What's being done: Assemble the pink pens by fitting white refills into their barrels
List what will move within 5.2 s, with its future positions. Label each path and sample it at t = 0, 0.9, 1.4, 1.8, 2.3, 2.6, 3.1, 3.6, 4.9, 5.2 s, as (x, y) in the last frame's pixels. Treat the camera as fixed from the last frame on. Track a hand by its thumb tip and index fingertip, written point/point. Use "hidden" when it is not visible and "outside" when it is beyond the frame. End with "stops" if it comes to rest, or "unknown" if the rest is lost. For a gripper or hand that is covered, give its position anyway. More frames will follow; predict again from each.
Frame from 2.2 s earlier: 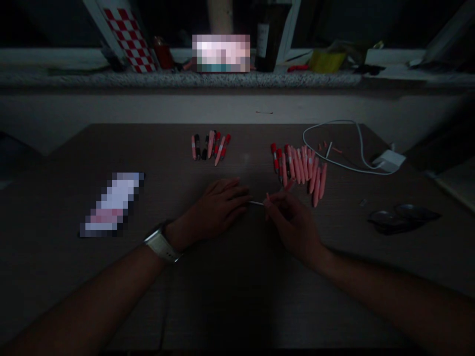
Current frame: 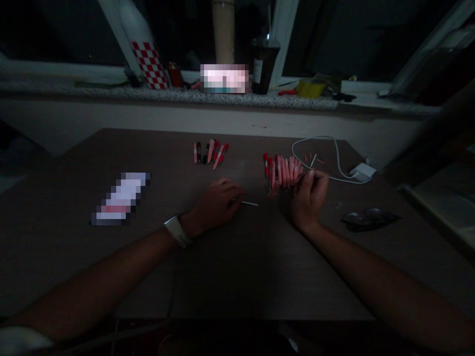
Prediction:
pink pen: (270, 191) (257, 187) (235, 199) (240, 203) (243, 205) (244, 203) (246, 203) (245, 205) (247, 208) (249, 203)
left hand: (243, 199)/(248, 195) (260, 186)/(254, 186) (238, 205)/(243, 200) (241, 208)/(245, 204) (245, 204)/(245, 201) (246, 205)/(244, 202) (247, 205)/(242, 199) (247, 205)/(242, 204) (251, 212)/(247, 208) (249, 207)/(252, 203)
right hand: (311, 172)/(302, 174) (311, 171)/(307, 175) (255, 223)/(251, 215) (254, 213)/(254, 213) (251, 212)/(251, 217) (252, 212)/(252, 215) (251, 213)/(251, 216) (251, 216)/(250, 215) (250, 219)/(251, 224) (250, 214)/(246, 209)

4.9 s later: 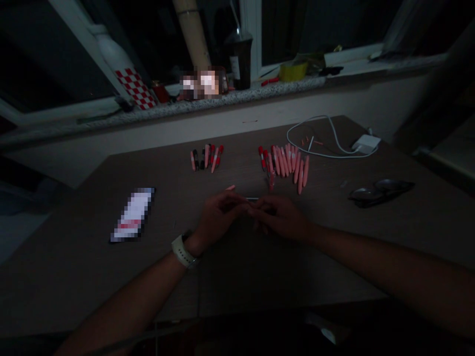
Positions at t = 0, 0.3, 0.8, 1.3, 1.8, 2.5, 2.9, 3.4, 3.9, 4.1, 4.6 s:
pink pen: (243, 204) (244, 198) (244, 192) (229, 188) (265, 174) (246, 190) (246, 197) (246, 193) (236, 188) (213, 173) (208, 176)
left hand: (249, 207)/(246, 203) (247, 202)/(250, 198) (242, 197)/(244, 191) (235, 189)/(237, 184) (272, 182)/(275, 172) (253, 194)/(248, 189) (250, 202)/(249, 196) (249, 197)/(245, 191) (241, 188)/(239, 186) (220, 178)/(219, 175) (213, 182)/(210, 169)
right hand: (249, 213)/(252, 218) (249, 208)/(246, 205) (257, 198)/(254, 203) (261, 200)/(264, 201) (279, 179)/(279, 179) (259, 192)/(263, 195) (258, 193)/(264, 194) (258, 192)/(265, 192) (259, 191)/(261, 191) (260, 192)/(262, 190) (262, 194)/(262, 192)

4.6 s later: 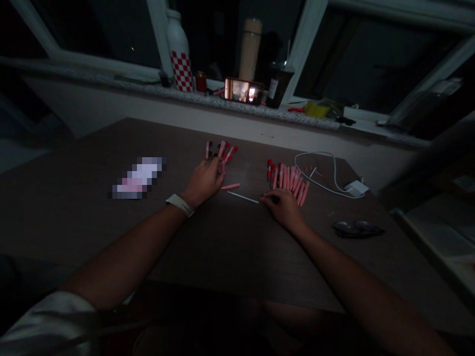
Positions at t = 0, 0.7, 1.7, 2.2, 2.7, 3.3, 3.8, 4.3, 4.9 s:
white pen refill: (243, 197) (243, 197) (256, 192) (253, 189) (252, 192) (253, 193) (253, 193) (254, 194) (247, 202)
pink pen barrel: (231, 186) hidden hidden hidden (233, 185) (235, 180) (238, 178) (238, 181) (236, 190)
left hand: (224, 174)/(224, 162) (242, 194)/(243, 189) (246, 191)/(244, 190) (239, 185)/(237, 183) (237, 186)/(233, 187) (237, 181)/(238, 179) (240, 181)/(240, 178) (239, 184)/(240, 182) (233, 192)/(238, 191)
right hand: (261, 199)/(262, 198) (261, 199)/(263, 195) (262, 197)/(259, 193) (267, 195)/(264, 195) (264, 199)/(261, 200) (264, 199)/(260, 198) (264, 199)/(261, 199) (263, 198)/(261, 197) (251, 211)/(249, 207)

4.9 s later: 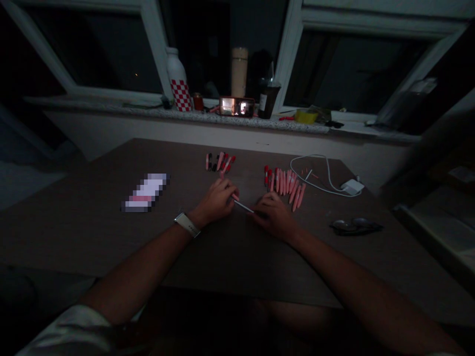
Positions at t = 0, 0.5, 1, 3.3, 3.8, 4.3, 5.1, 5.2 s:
white pen refill: (244, 207) (241, 213) (233, 216) stops
right hand: (250, 216)/(248, 211) (248, 223)/(248, 218) (249, 217)/(250, 217) (250, 215)/(253, 218) (251, 215)/(253, 220) (251, 214)/(253, 219) (266, 197)/(267, 195) (267, 196)/(269, 194)

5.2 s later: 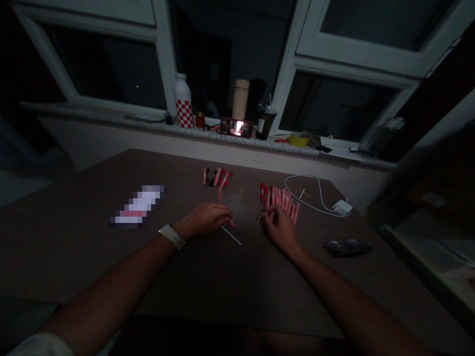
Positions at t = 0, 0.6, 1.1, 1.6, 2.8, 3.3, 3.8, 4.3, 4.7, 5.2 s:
white pen refill: (231, 235) (231, 235) (231, 235) (231, 235) (234, 239) (245, 228) (249, 214) stops
pink pen barrel: (230, 221) (230, 222) (230, 222) (233, 219) (228, 226) (236, 221) (231, 208) stops
left hand: (230, 220)/(231, 222) (231, 220)/(232, 222) (230, 221)/(232, 221) (235, 220)/(234, 217) (230, 235)/(230, 233) (240, 225)/(239, 224) (236, 212)/(235, 211) (236, 213)/(234, 215) stops
right hand: (265, 214)/(266, 212) (257, 221)/(258, 221) (259, 218)/(258, 219) (261, 216)/(259, 218) (266, 213)/(262, 215) (252, 227)/(249, 228) (263, 217)/(261, 228) (262, 219)/(261, 231) (266, 217)/(265, 230) (261, 219)/(260, 230)

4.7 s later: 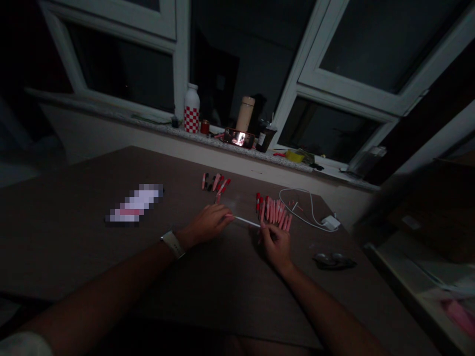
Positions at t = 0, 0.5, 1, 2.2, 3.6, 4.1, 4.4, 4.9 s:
white pen refill: (247, 222) (245, 222) (244, 220) (244, 225) (250, 218) (249, 218) (248, 221) (252, 230)
pink pen barrel: (229, 217) (230, 217) (228, 214) (231, 220) (231, 213) (229, 211) (230, 213) (240, 227)
left hand: (233, 219)/(230, 220) (234, 219)/(230, 221) (233, 217)/(230, 219) (233, 220)/(236, 221) (234, 215)/(237, 213) (232, 213)/(233, 211) (235, 216)/(234, 214) (245, 232)/(241, 226)
right hand: (262, 225)/(260, 238) (258, 227)/(255, 237) (258, 226)/(255, 236) (256, 227)/(253, 237) (265, 223)/(262, 235) (265, 225)/(261, 236) (263, 226)/(259, 237) (252, 234)/(252, 232)

